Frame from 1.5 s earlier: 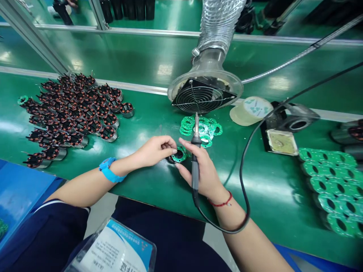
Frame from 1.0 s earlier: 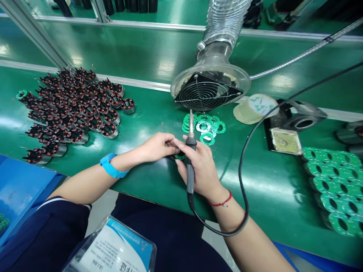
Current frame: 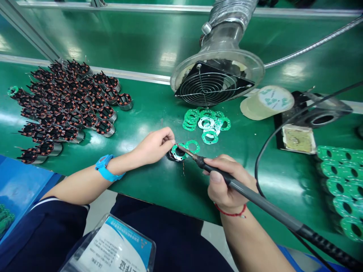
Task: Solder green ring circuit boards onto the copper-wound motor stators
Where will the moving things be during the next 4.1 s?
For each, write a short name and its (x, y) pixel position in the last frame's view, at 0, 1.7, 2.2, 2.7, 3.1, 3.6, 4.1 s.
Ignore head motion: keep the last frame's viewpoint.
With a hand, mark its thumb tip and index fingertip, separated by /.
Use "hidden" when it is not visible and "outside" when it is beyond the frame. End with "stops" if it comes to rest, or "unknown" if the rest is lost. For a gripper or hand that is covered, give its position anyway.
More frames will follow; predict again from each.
soldering iron: (244, 190) (243, 186) (220, 174) (193, 162) (195, 158) (195, 173) (240, 185)
right hand: (207, 170)/(203, 161) (208, 169)/(200, 159) (199, 158)/(207, 139) (176, 159)/(178, 139) (174, 158)/(183, 137) (182, 159)/(177, 147) (212, 169)/(201, 163)

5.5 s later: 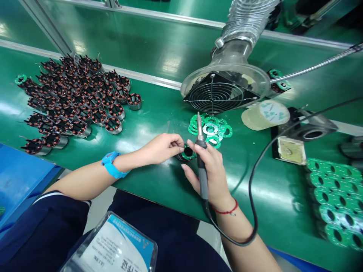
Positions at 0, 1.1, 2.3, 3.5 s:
soldering iron: (202, 165) (247, 184) (208, 162) (205, 163)
copper-wound stator with green board: (186, 153) (190, 151) (192, 149) (186, 152)
left hand: (183, 149)/(182, 151) (180, 141)/(178, 145) (180, 139)/(180, 143) (177, 156)/(181, 145)
right hand: (182, 163)/(190, 144) (216, 167)/(214, 157) (186, 156)/(200, 139) (183, 157)/(199, 141)

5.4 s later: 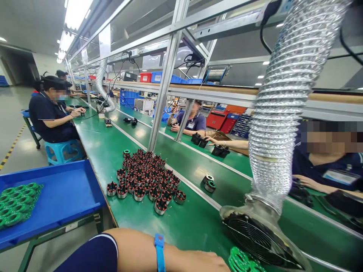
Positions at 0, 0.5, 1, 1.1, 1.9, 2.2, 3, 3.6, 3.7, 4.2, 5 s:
copper-wound stator with green board: hidden (210, 183) (205, 181) (204, 180) (196, 176) stops
copper-wound motor stator: (180, 197) (180, 197) (180, 197) (180, 197) (204, 253) (210, 263) outside outside outside outside outside

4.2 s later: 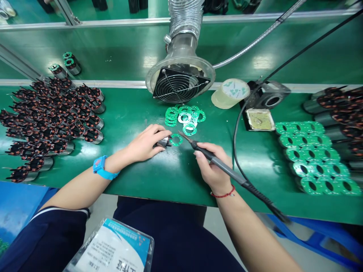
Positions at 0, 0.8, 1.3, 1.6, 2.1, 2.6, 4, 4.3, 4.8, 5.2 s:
soldering iron: (221, 165) (186, 150) (195, 148) (176, 145) (181, 158) (186, 153) (169, 155) (178, 156) (177, 155) (209, 158)
copper-wound motor stator: (163, 141) (165, 149) (168, 148) (167, 143) (168, 146) (164, 146) (153, 146) (164, 147) (165, 147) (167, 145)
green ring circuit board: (176, 140) (179, 142) (181, 143) (172, 142) (169, 144) (165, 144) hidden (165, 145) (166, 144) (168, 143)
left hand: (162, 146)/(172, 135) (166, 156)/(171, 141) (158, 148)/(164, 143) (164, 150)/(166, 141) (172, 149)/(174, 140) (168, 147)/(178, 142) (166, 139)/(157, 142) (165, 140)/(160, 141) (161, 139)/(159, 140) (159, 138)/(158, 140)
right hand: (195, 153)/(195, 146) (168, 149)/(176, 131) (173, 150)/(183, 131) (166, 146)/(165, 132) (179, 153)/(172, 136) (180, 152)/(180, 135) (163, 150)/(158, 138) (169, 152)/(164, 134) (169, 151)/(163, 136) (185, 149)/(184, 137)

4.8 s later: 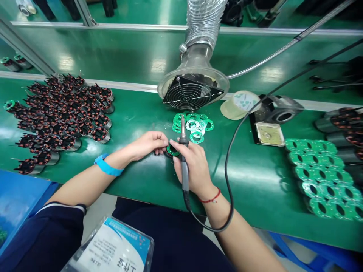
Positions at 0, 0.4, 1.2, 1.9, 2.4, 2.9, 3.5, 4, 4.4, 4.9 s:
soldering iron: (184, 162) (217, 169) (188, 158) (188, 157) (184, 165) (220, 168) (215, 178) (208, 166) (187, 158) (188, 157)
left hand: (168, 144)/(166, 145) (165, 143)/(165, 145) (166, 143)/(164, 146) (166, 145)/(167, 147) (165, 143)/(165, 145) (161, 143)/(163, 145) (161, 141)/(163, 144) (162, 143)/(162, 144) (160, 143)/(162, 141) (171, 166)/(166, 154)
right hand: (176, 158)/(172, 142) (193, 157)/(193, 144) (175, 156)/(175, 138) (172, 156)/(177, 138) (173, 156)/(169, 143) (199, 158)/(195, 146) (191, 164)/(188, 156) (194, 155)/(202, 138) (168, 158)/(177, 140) (171, 159)/(178, 141)

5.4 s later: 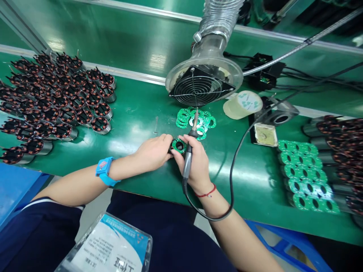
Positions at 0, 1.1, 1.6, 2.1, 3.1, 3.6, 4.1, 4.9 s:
soldering iron: (189, 153) (192, 165) (232, 176) (232, 176) (193, 155) (196, 159) (201, 160) (189, 151)
left hand: (169, 153)/(169, 145) (169, 139)/(168, 141) (170, 138)/(166, 143) (168, 137)/(167, 143) (173, 154)/(179, 141) (173, 150)/(180, 141) (176, 153)/(184, 143) (172, 147)/(177, 134)
right hand: (172, 151)/(181, 135) (181, 152)/(180, 139) (204, 160)/(198, 151) (202, 163)/(198, 152) (179, 148)/(185, 135) (181, 152)/(191, 137) (186, 151)/(194, 138) (177, 146)/(183, 132)

